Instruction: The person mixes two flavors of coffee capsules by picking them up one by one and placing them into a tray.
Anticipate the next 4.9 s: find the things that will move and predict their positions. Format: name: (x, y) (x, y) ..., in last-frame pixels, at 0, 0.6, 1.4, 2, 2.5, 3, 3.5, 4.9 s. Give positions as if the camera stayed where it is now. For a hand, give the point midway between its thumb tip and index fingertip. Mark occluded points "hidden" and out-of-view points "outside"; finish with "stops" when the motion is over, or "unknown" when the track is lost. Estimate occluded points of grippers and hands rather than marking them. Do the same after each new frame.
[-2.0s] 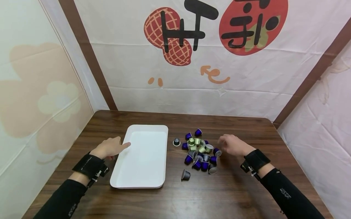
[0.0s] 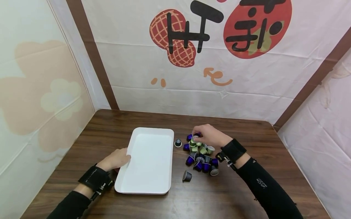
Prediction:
blue coffee capsule: (196, 137) (169, 141) (166, 152) stops
gray coffee capsule: (178, 143) (178, 143) (178, 143) (178, 143) (177, 143) (180, 139) (176, 141) (167, 170)
right hand: (185, 139) (160, 141) (153, 142) (171, 139) (171, 144) (173, 139) (170, 143) (166, 157)

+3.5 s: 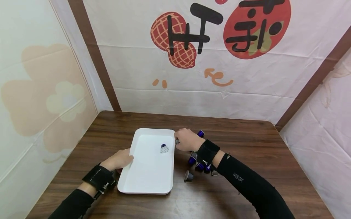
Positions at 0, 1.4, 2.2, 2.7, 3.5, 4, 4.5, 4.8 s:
white plastic tray: (148, 161) (149, 162) (152, 161) (154, 161) (157, 161) stops
gray coffee capsule: (177, 141) (171, 169) stops
gray coffee capsule: (189, 176) (189, 176) (189, 177) (189, 179) (187, 164) (170, 173) (162, 180) (162, 182)
left hand: (127, 154) (127, 153) (130, 153) (133, 153) (135, 153) stops
right hand: (171, 143) (168, 157) (181, 178) (182, 181) (177, 167) (160, 176) (153, 178) (160, 170)

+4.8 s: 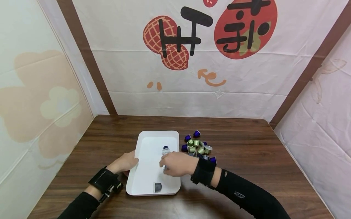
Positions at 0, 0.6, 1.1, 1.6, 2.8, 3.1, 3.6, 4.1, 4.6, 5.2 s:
gray coffee capsule: hidden (213, 170) (211, 169) (211, 172) (204, 169) (195, 167) (176, 173) (170, 176) (170, 176) (173, 177)
right hand: (156, 170) (193, 157) (203, 168) (204, 174) (193, 171) (186, 170) (167, 175) (161, 179) (162, 177) (189, 159)

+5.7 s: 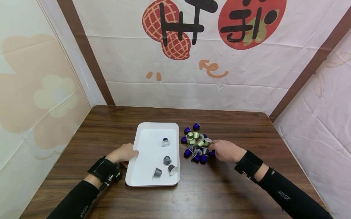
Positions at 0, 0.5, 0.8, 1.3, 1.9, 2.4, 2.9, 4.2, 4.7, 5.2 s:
blue coffee capsule: (212, 153) (212, 157) (213, 159) (214, 160) (208, 157) (188, 156) (172, 164) (162, 173) stops
right hand: (205, 152) (205, 158) (205, 160) (205, 163) (198, 160) (178, 158) (163, 166) (180, 153) (194, 157) (196, 160)

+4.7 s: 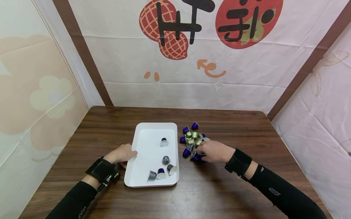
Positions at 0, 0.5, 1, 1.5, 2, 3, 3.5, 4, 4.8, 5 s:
blue coffee capsule: (202, 158) (203, 159) (204, 162) (204, 164) (202, 160) (178, 150) (171, 153) (171, 156) stops
right hand: (193, 157) (195, 159) (196, 163) (196, 166) (193, 163) (169, 152) (163, 156) (169, 149) (187, 157) (187, 160)

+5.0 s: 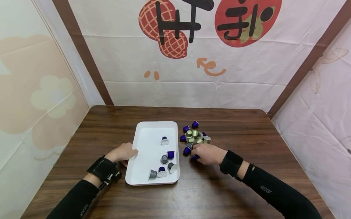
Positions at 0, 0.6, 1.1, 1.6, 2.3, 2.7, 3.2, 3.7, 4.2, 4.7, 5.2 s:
blue coffee capsule: (195, 158) (195, 161) (194, 157) (186, 150) (172, 145) (169, 145) (160, 151) stops
right hand: (188, 158) (188, 163) (184, 159) (177, 152) (163, 147) (160, 147) (160, 146) (175, 147) (177, 151) (175, 156) (176, 156)

